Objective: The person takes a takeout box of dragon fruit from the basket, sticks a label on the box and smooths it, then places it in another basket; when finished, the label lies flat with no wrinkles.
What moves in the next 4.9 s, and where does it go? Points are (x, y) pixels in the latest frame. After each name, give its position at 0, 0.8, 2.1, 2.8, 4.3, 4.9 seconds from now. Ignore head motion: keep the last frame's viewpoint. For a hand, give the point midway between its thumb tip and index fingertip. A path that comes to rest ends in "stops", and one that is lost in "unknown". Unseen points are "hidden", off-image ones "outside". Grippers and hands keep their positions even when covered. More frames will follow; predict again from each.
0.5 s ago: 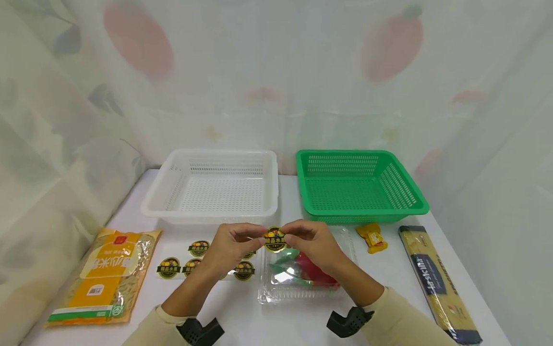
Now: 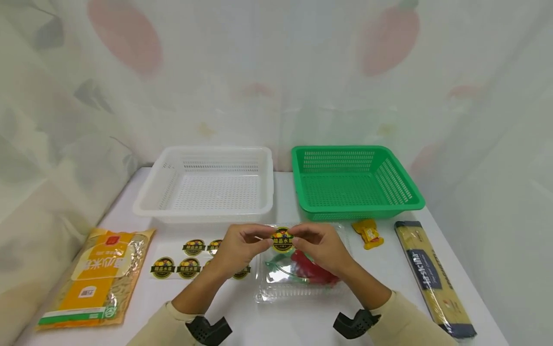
round black and gold label: (283, 240) (296, 244) (303, 249) stops
left hand: (269, 238) (283, 242) (290, 250) (289, 255) stops
right hand: (285, 239) (297, 243) (302, 247) (301, 246) (300, 237) (300, 244)

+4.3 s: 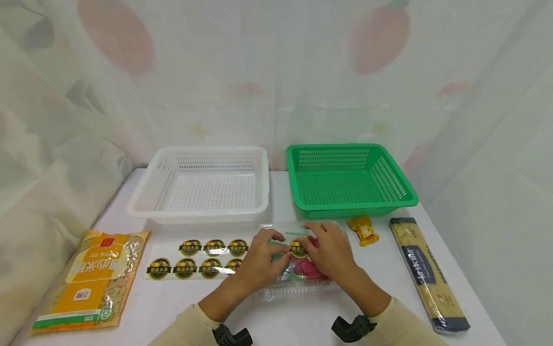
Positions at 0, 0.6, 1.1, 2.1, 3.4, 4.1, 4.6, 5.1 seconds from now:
left hand: (285, 254) (286, 254) (289, 261) (284, 260) (250, 239) (221, 227) (195, 218) (173, 212)
right hand: (296, 235) (296, 242) (296, 235) (310, 243) (328, 252) (332, 251) stops

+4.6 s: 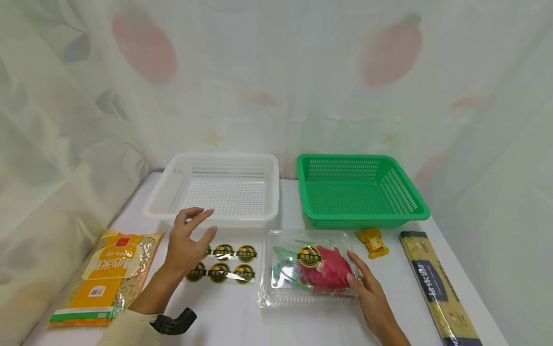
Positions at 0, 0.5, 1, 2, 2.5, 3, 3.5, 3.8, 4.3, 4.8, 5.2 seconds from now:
round black and gold label: (309, 257) (309, 257) (309, 257) (309, 257) (311, 258) (316, 257) (319, 252) (316, 239) (303, 209) (278, 168) (257, 153)
clear takeout box of dragon fruit: (309, 267) (309, 267) (309, 267) (309, 267) (312, 270) (315, 268) (318, 266) (316, 254) (302, 224) (278, 183) (256, 169)
left hand: (206, 221) (186, 215) (164, 207) (158, 205) stops
right hand: (342, 262) (343, 263) (344, 263) (344, 264) (346, 265) (353, 268) (363, 260) (364, 248) (350, 214) (321, 174) (295, 161)

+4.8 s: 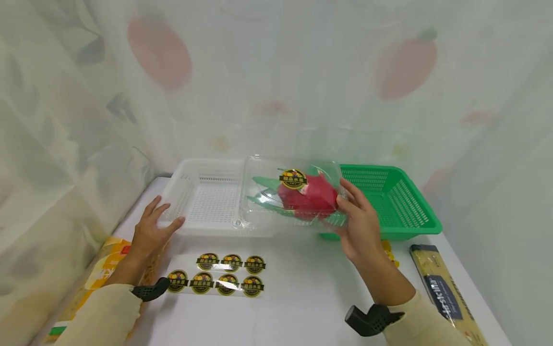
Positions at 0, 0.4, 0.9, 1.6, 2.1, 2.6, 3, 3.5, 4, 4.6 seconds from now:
round black and gold label: (294, 179) (272, 163) (247, 157) (230, 165) (226, 172) (224, 178) (224, 179) (219, 182) stops
clear takeout box of dragon fruit: (292, 194) (269, 179) (246, 173) (230, 179) (226, 186) (224, 191) (223, 191) stops
right hand: (336, 186) (309, 171) (281, 164) (257, 170) (251, 175) (247, 178) (246, 180) (244, 184) (247, 182) (252, 181)

